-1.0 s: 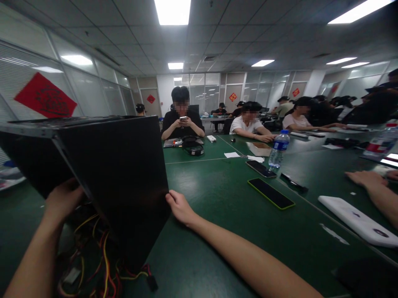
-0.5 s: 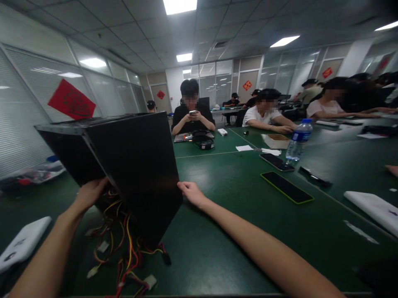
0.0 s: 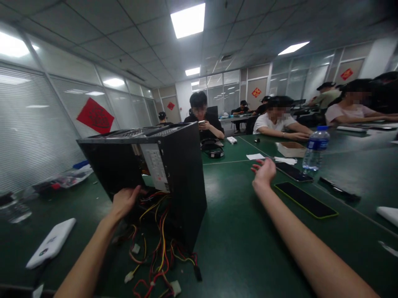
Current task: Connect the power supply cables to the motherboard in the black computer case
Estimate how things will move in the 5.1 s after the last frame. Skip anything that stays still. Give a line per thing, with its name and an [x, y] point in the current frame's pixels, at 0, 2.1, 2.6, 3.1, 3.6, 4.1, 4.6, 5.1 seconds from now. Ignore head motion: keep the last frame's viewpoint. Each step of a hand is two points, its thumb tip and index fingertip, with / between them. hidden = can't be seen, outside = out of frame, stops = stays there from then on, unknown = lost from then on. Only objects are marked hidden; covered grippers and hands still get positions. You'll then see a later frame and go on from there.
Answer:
black computer case: [152, 178] [194, 159] stops
multicolored power cable bundle with black connector: [154, 211] [210, 158] [207, 165] [207, 154] [198, 152] [196, 152] [195, 153] [200, 157]
left hand: [139, 186]/[144, 194] [201, 161]/[215, 147] [203, 151]/[211, 158] [200, 151]/[203, 142] [197, 144]/[199, 139] [198, 159]/[198, 140] [197, 163]/[195, 141] [195, 166]/[197, 146]

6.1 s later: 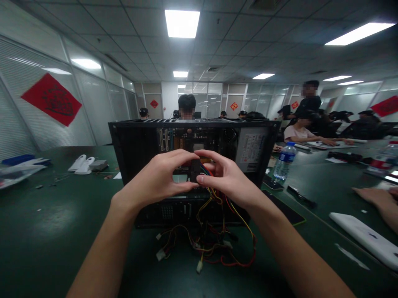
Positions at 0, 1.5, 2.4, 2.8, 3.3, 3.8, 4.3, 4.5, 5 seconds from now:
multicolored power cable bundle with black connector: [200, 171] [195, 183] [192, 180] [193, 179] [193, 180] [194, 181] stops
left hand: [196, 185]/[201, 162] [196, 181]/[189, 188] [191, 177]/[186, 187] [190, 177]/[186, 186] [191, 176]/[188, 185] [191, 177]/[189, 184] [192, 177]/[190, 184] [193, 176]/[189, 184] [191, 174]/[189, 177]
right hand: [196, 179]/[191, 155] [197, 177]/[196, 175] [196, 178]/[194, 174] [196, 178]/[196, 174] [197, 177]/[195, 173] [198, 177]/[197, 173] [199, 177]/[197, 171] [198, 178]/[198, 171] [205, 174]/[204, 172]

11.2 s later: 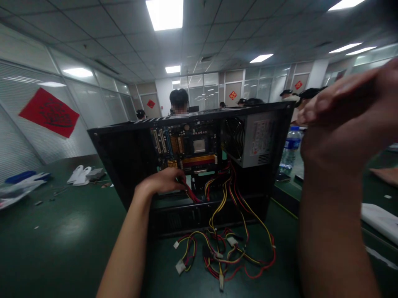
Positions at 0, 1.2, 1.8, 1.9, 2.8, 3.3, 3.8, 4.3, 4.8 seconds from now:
multicolored power cable bundle with black connector: [192, 190] [203, 169] [205, 173] [206, 173] [198, 175] [212, 175] [204, 180] [203, 174] [202, 172]
left hand: [187, 189]/[187, 184] [193, 179]/[192, 149] [199, 181]/[201, 142] [201, 183]/[203, 143] [197, 187]/[200, 157] [204, 185]/[205, 158] [193, 189]/[198, 158] [195, 167]/[199, 169] [201, 165]/[206, 161]

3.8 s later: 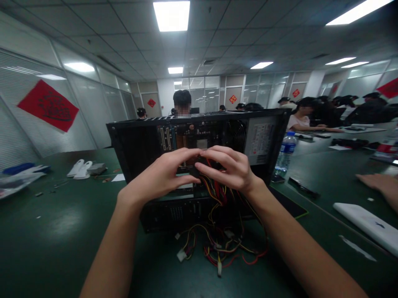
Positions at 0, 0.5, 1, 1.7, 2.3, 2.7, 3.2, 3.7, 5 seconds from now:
multicolored power cable bundle with black connector: [209, 174] [207, 170] [206, 168] [203, 181] stops
left hand: [199, 182]/[204, 154] [200, 163]/[203, 165] [206, 161]/[209, 158] [198, 177]/[198, 184] [198, 174]/[194, 176] [198, 175]/[197, 177] stops
right hand: [206, 168]/[198, 168] [210, 155]/[203, 152] [212, 154]/[205, 150] [211, 175]/[208, 173] [210, 172]/[206, 169] [209, 173]/[206, 171] [208, 174]/[206, 169] stops

